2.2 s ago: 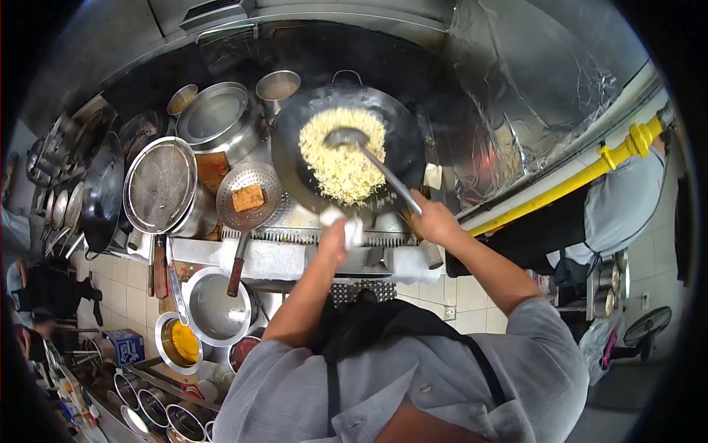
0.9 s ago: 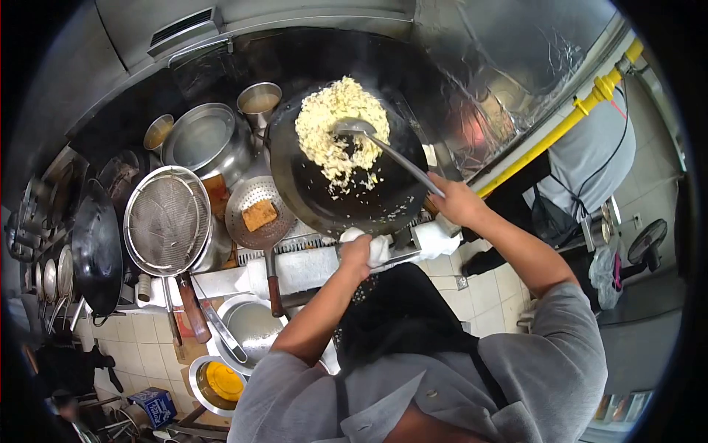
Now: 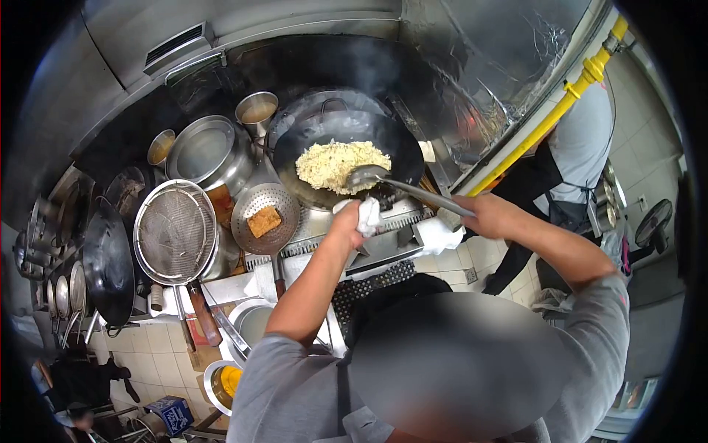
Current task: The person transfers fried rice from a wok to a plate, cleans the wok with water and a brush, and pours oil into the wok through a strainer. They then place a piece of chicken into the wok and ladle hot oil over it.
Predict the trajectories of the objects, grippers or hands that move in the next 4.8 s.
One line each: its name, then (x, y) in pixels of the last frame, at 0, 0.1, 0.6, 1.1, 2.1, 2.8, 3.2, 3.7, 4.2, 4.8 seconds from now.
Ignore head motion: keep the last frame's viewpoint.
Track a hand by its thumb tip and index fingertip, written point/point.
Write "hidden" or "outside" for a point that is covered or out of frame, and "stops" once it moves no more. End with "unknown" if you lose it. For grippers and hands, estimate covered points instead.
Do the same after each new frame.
black wok: (347, 159) (348, 150) (353, 157) (419, 217) (561, 368) (579, 382) (565, 352) (560, 338) (555, 336) (561, 344)
steel ladle with wooden handle: (409, 189) (394, 167) (430, 154) (489, 262) (558, 404) outside outside (576, 410) (555, 365) (563, 376)
fried rice: (337, 166) (342, 150) (339, 139) (416, 220) (573, 367) (580, 381) (565, 352) (559, 337) (567, 331) (582, 352)
wadded white cloth: (364, 215) (359, 221) (361, 249) (386, 304) (536, 347) (566, 355) (552, 330) (544, 320) (524, 325) (547, 319)
left hand: (363, 199)/(369, 200) (361, 211)/(365, 210) (364, 235)/(360, 230) (387, 286)/(394, 288) (542, 347)/(538, 353) (571, 358)/(569, 362) (556, 331)/(555, 334) (547, 322)/(548, 324) (536, 328)/(533, 330) (550, 321)/(550, 324)
right hand: (461, 216)/(451, 192) (438, 198)/(433, 180) (450, 172)/(452, 177) (502, 271)/(500, 276) (550, 419)/(547, 421) outside outside (567, 419)/(564, 420) (545, 368)/(541, 369) (554, 391)/(551, 386)

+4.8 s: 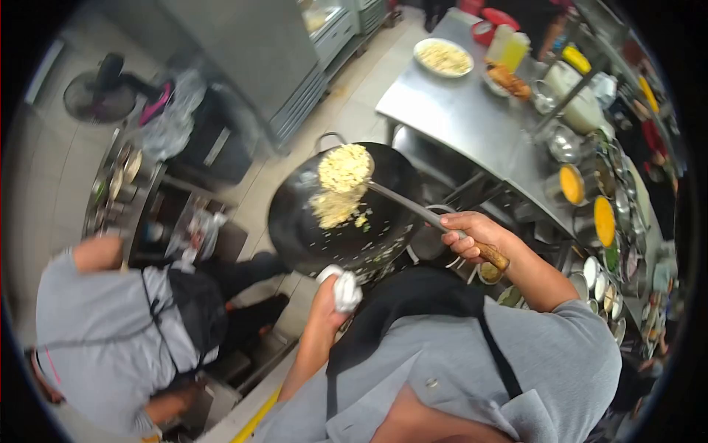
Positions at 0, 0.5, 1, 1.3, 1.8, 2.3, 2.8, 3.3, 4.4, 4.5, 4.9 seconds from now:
black wok: (346, 210) (335, 156) (333, 220) (337, 223) (334, 218) (319, 187) (328, 178) (343, 206) (350, 250) (345, 251) (337, 257)
steel ladle with wooden handle: (407, 204) (485, 71) (478, 71) (476, 69) (479, 65) (408, 117) (339, 191) (372, 190) (481, 73) stops
fried rice: (343, 181) (330, 136) (331, 212) (335, 215) (331, 210) (318, 206) (301, 179) (332, 176) (448, 50) (443, 55) (443, 55)
wadded white cloth: (343, 288) (340, 242) (346, 278) (348, 281) (346, 276) (324, 224) (351, 230) (345, 245) (358, 280) (355, 282) (348, 290)
left hand: (338, 273)/(343, 275) (330, 224)/(346, 223) (341, 263)/(348, 264) (344, 266)/(351, 267) (341, 262)/(348, 263) (315, 214)/(322, 216) (345, 219)/(348, 216) (342, 230)/(344, 232) (355, 267)/(358, 269) (352, 271)/(354, 272) (343, 277)/(345, 279)
right hand: (446, 219)/(436, 225) (494, 94)/(495, 95) (486, 99)/(487, 96) (486, 97)/(487, 96) (497, 97)/(496, 88) (429, 134)/(425, 129) (361, 208)/(364, 209) (403, 200)/(408, 201) (489, 94)/(491, 90) (484, 97)/(484, 94) (486, 100)/(487, 95)

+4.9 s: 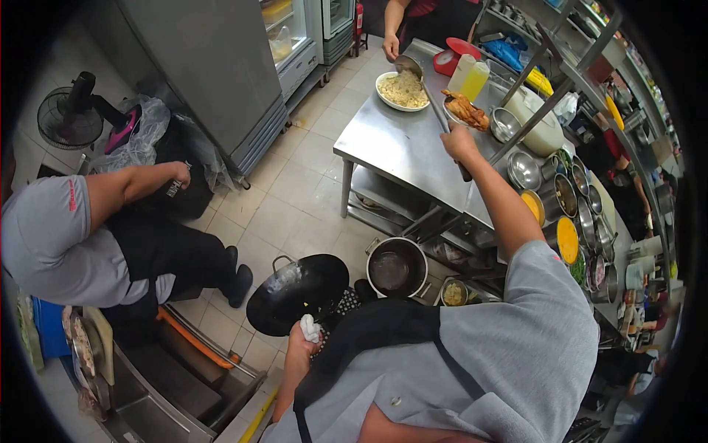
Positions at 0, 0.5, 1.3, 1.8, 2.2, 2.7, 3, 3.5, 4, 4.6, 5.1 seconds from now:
black wok: (298, 295) (304, 323) outside outside stops
steel ladle with wooden handle: (434, 109) (401, 176) outside outside outside outside outside outside outside outside outside
wadded white cloth: (310, 328) (316, 363) outside outside outside outside (423, 430) (387, 424) (453, 435) outside outside
left hand: (304, 316)/(306, 317) (306, 352)/(311, 354) outside outside outside outside (420, 436)/(412, 435) (391, 429)/(378, 431) (460, 437)/(443, 441) outside outside
right hand: (443, 136)/(444, 130) (441, 208)/(436, 199) (356, 442)/outside outside outside outside outside outside outside outside outside

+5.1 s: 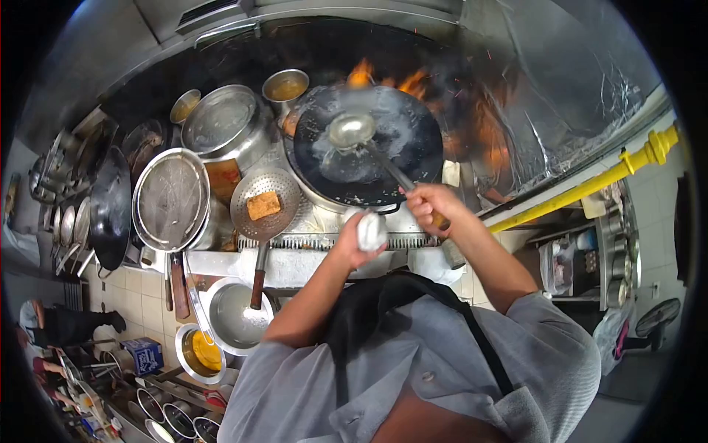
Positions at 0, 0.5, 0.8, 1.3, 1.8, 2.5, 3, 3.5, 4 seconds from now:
steel ladle with wooden handle: (389, 168) (373, 159) (346, 185) (336, 160) (330, 186) (283, 191) (263, 219) (267, 224) (267, 224)
wadded white cloth: (371, 231) (355, 200) (321, 232) (309, 181) (312, 246) (302, 251) (284, 264) (323, 255) (370, 229)
bamboo wok brush: (449, 250) (443, 222) (454, 125) (373, 142) (410, 117) (384, 150) (378, 106) (323, 143) (418, 200)
left hand: (366, 210)/(376, 217) (345, 181)/(375, 185) (316, 213)/(343, 211) (299, 169)/(321, 169) (322, 241)/(310, 241) (310, 258)/(309, 254) (292, 269)/(281, 265) (310, 242)/(326, 241) (368, 217)/(373, 217)
right hand: (411, 192)/(407, 191) (452, 254)/(459, 242) (460, 169)/(458, 162) (392, 157)/(391, 149) (426, 130)/(430, 121) (405, 152)/(410, 147) (394, 128)/(399, 125) (338, 155)/(341, 154) (455, 204)/(445, 189)

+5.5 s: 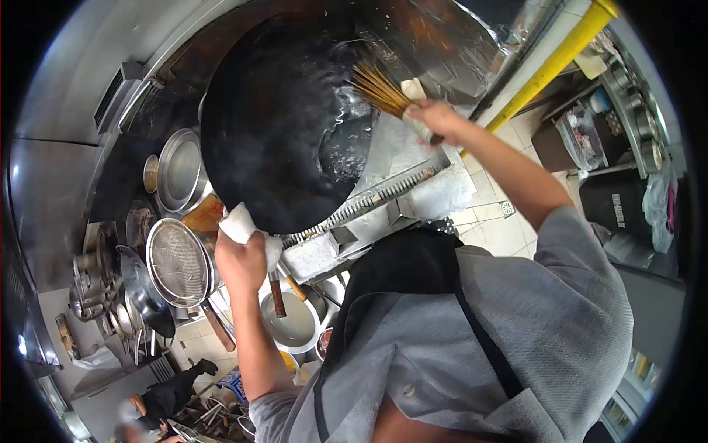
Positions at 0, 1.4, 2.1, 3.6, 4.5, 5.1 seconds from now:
wadded white cloth: (248, 233) (327, 188) (297, 250) (299, 256) stops
bamboo wok brush: (389, 97) (304, 23) (286, 152) (274, 121) (401, 78) (417, 192)
small metal cup: hidden hidden hidden (268, 266) (351, 330) (368, 416)
left hand: (252, 232)/(246, 224) (319, 177)/(329, 180) (306, 244)/(280, 250) (268, 264)/(253, 253) (358, 322)/(351, 323) (368, 418)/(367, 424)
right hand: (408, 111)/(407, 111) (328, 44)/(333, 34) (325, 144)/(310, 132) (298, 136)/(304, 124) (413, 124)/(415, 94) (413, 186)/(387, 165)

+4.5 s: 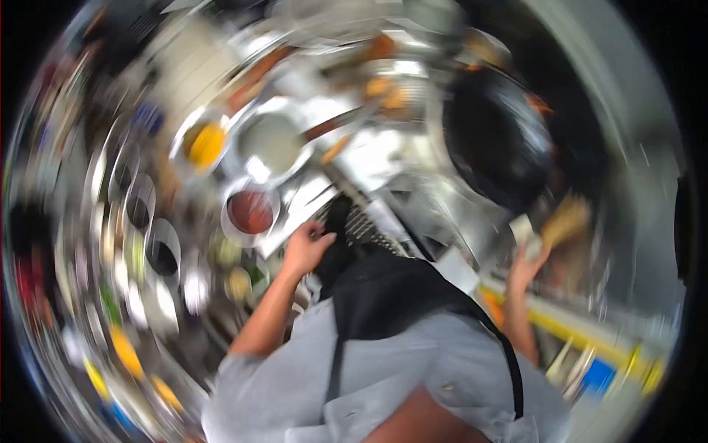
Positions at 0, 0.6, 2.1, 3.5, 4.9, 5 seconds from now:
bamboo wok brush: (555, 229) (486, 242) (484, 251) stops
white folded towel: (456, 271) (456, 271) (446, 105) (374, 45) (611, 137) (613, 155)
wire mesh strainer with wooden handle: (334, 10) (334, 10) (328, 15) (184, 100) (491, 79) (504, 97)
steel oil pot: (332, 59) (332, 59) (332, 59) (334, 36) (572, 111) (577, 133)
small metal cup: (316, 233) (193, 287) hidden hidden hidden hidden
left hand: (333, 238)/(321, 229) (191, 289)/(182, 290) (299, 57)/(307, 67) (184, 177)/(190, 178) (453, 124)/(449, 128) (470, 138)/(466, 141)
right hand: (520, 242)/(542, 240) (485, 255)/(495, 229) (452, 73)/(449, 78) (360, 30)/(362, 32) (608, 120)/(609, 124) (611, 137)/(613, 140)

